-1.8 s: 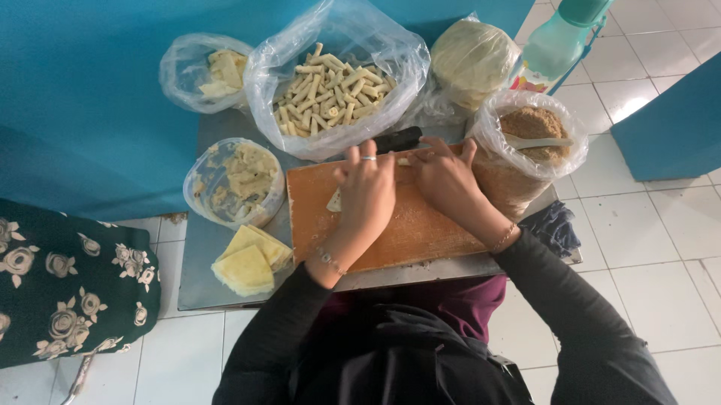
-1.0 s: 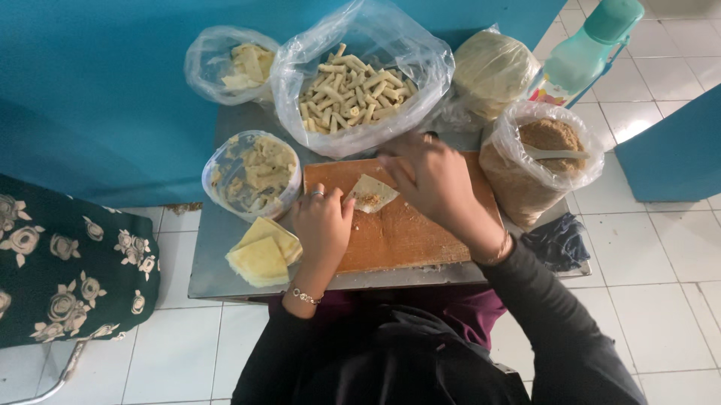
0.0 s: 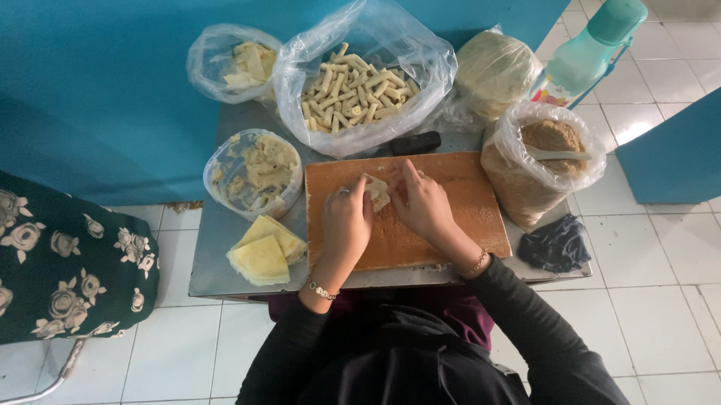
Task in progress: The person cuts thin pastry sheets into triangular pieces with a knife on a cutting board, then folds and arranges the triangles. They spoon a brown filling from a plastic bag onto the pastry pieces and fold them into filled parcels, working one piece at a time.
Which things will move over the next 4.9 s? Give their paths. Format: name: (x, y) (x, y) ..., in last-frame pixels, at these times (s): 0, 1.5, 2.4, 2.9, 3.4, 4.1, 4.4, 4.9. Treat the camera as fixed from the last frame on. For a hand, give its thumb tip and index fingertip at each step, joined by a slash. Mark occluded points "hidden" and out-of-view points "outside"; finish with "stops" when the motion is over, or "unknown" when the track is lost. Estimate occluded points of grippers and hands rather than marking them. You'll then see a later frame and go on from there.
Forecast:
left hand: (365, 195)/(367, 178) (363, 205)/(365, 199) (370, 198)/(366, 197) (367, 195)/(370, 188) (368, 196)/(363, 192) (365, 190)/(364, 183) stops
right hand: (390, 191)/(392, 170) (387, 210)/(370, 164) (381, 197)/(372, 165) (381, 191)/(379, 189) (379, 199)/(376, 187) (381, 192)/(374, 188) (381, 193)/(376, 188) (390, 202)/(372, 175)

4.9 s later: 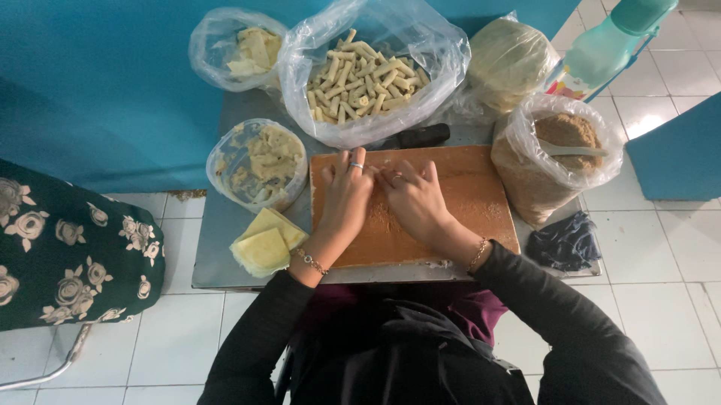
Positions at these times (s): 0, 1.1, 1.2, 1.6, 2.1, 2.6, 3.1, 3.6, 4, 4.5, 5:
pastry piece with brown filling: (376, 172) (365, 171) (357, 196) hidden hidden hidden hidden hidden hidden hidden hidden
thin stack of triangular pastry sheets: (263, 252) (263, 252) (276, 257) (275, 263) (354, 239) (396, 230) (404, 232) (405, 234) (399, 238) stops
left hand: (364, 186)/(366, 177) (295, 242)/(295, 212) (285, 253)/(285, 217) (282, 245)/(265, 238) (363, 216)/(353, 195) (397, 236)/(384, 203) (402, 246)/(394, 205) (411, 252)/(400, 215) (400, 248)/(395, 219) (397, 250)/(393, 223) (406, 248)/(394, 217)
right hand: (395, 195)/(378, 167) (368, 178)/(370, 170) (366, 193)/(363, 187) (368, 165)/(360, 119) (391, 224)/(393, 199) (450, 222)/(443, 212) (410, 252)/(413, 233) (417, 248)/(413, 232) (409, 245)/(409, 233) stops

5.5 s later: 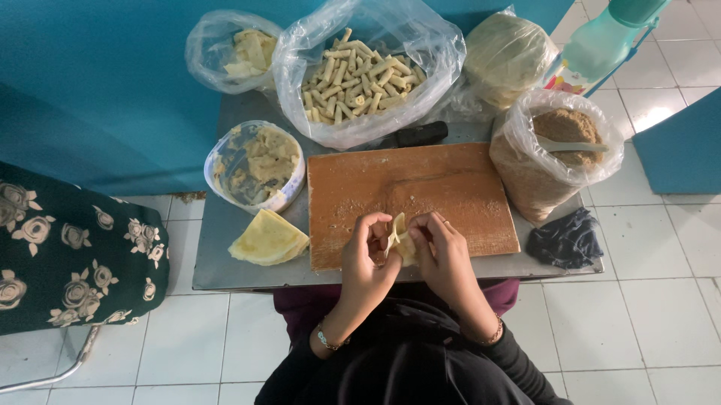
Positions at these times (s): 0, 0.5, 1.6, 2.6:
thin stack of triangular pastry sheets: (400, 241) (388, 237) (385, 231) (411, 236)
single triangular pastry sheet: hidden hidden (519, 190) (488, 224)
left hand: (396, 247)/(391, 217) (393, 238)/(386, 215) (378, 232)/(371, 214) (400, 249)/(396, 219)
right hand: (414, 231)/(415, 227) (400, 244)/(403, 230) (508, 199)/(511, 199) (432, 227)/(429, 221)

